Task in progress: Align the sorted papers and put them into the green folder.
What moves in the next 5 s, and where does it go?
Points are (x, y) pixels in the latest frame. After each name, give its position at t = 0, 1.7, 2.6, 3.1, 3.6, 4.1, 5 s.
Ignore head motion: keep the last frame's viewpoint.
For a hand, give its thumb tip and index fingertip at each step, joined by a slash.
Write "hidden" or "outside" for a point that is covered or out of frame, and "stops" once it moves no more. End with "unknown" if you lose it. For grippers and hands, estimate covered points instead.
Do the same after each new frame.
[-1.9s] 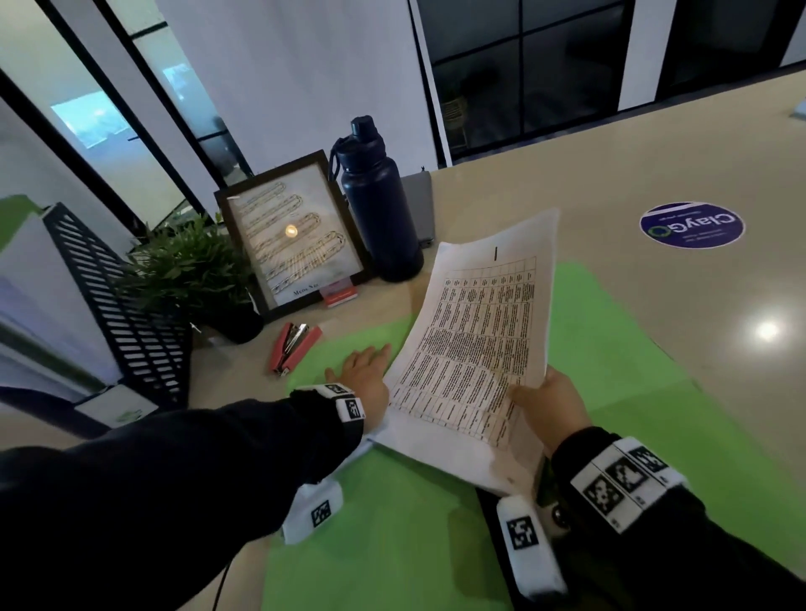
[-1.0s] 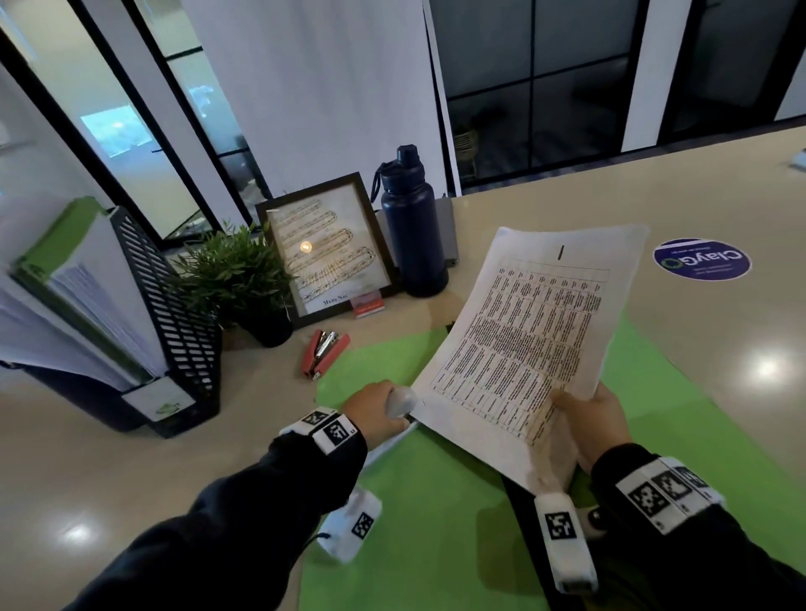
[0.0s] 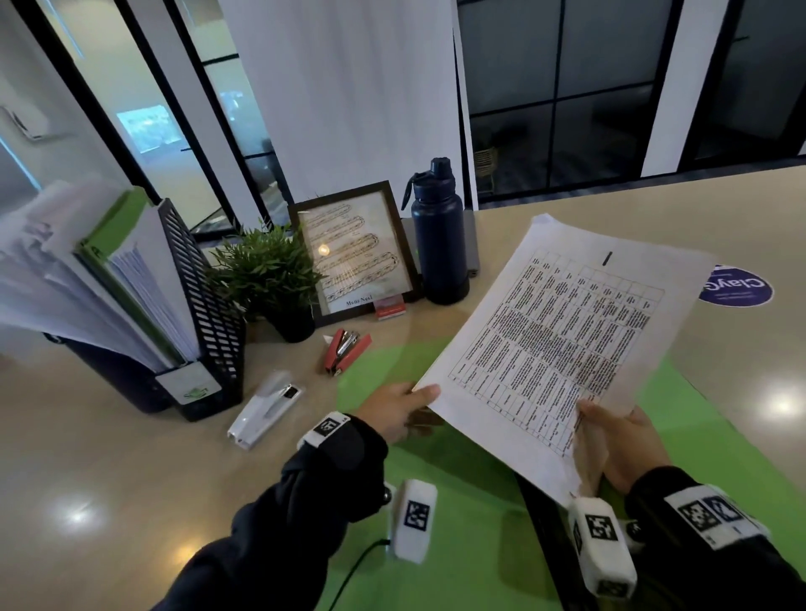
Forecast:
stack of printed white papers: (560, 346) (659, 348) (577, 337) (467, 343) (457, 315) (509, 293) (455, 340)
left hand: (438, 387)/(440, 396) (581, 434)/(573, 434) (500, 411)/(503, 410) (377, 360)/(375, 347) (350, 263)/(371, 254) (454, 355)/(450, 334) (395, 375)/(398, 357)
right hand: (580, 401)/(576, 395) (589, 403)/(586, 401) (594, 391)/(588, 391) (633, 356)/(663, 334) (552, 331)/(567, 276) (581, 331)/(569, 321) (594, 509)/(590, 489)

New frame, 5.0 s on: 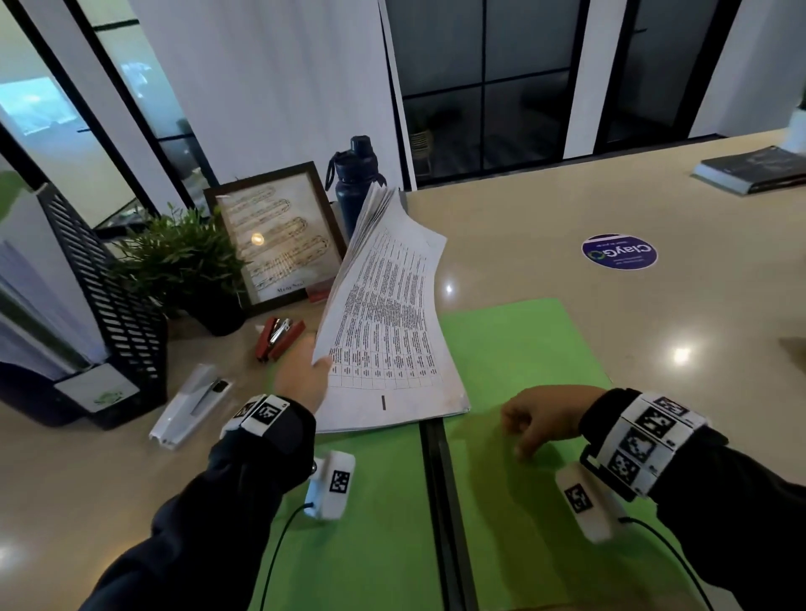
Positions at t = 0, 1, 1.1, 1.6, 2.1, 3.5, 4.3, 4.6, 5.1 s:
stack of printed white papers: (384, 317) (416, 330) (416, 328) (454, 365) (455, 363) (510, 370) (519, 355) (527, 353) (534, 359)
green folder with black spine: (437, 460) (437, 460) (437, 460) (446, 468) (450, 464) (444, 459) (447, 441) (442, 435) (442, 435)
left hand: (326, 356)/(329, 339) (353, 357)/(359, 345) (353, 359)/(359, 344) (398, 402)/(399, 387) (389, 404)/(394, 385) (442, 406)/(434, 412) (459, 420)/(447, 429) (463, 382)/(446, 398) (454, 387)/(450, 387)
right hand: (512, 456)/(507, 439) (514, 443)/(519, 436) (514, 443)/(517, 439) (507, 441)/(507, 437) (514, 454)/(527, 447) (520, 442)/(532, 445) (522, 426)/(532, 426) (529, 391)/(528, 393) (623, 377)/(616, 384)

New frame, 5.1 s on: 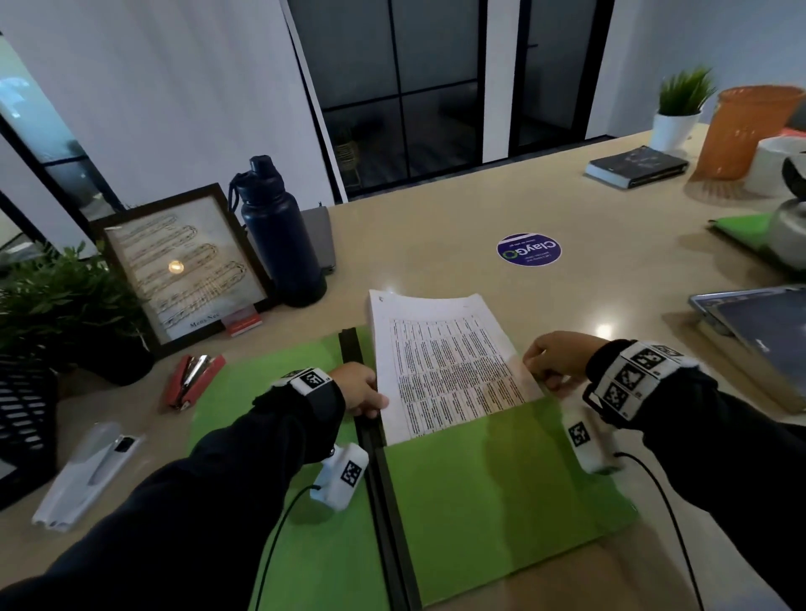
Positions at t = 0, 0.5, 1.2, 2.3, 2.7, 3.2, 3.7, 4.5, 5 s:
stack of printed white papers: (447, 369) (439, 379) (449, 378) (423, 382) (423, 382) (423, 382) (423, 382) hidden hidden
green folder with black spine: (375, 456) (375, 456) (375, 456) (375, 456) (375, 456) (434, 410) (421, 424) (526, 370) (481, 399)
left hand: (387, 402)/(382, 403) (380, 385)/(379, 386) (391, 399)/(375, 413) (306, 399)/(282, 417) (183, 462)/(163, 472) (263, 420)/(256, 433) (216, 402)/(263, 365) (470, 354)/(468, 333) (410, 394)/(396, 370)
right hand: (539, 369)/(534, 376) (523, 379)/(535, 382) (521, 369)/(532, 377) (456, 365)/(469, 360) (375, 454)/(370, 402) (438, 405)/(427, 368) (444, 398)/(437, 358) (650, 288)/(630, 317) (527, 356)/(556, 375)

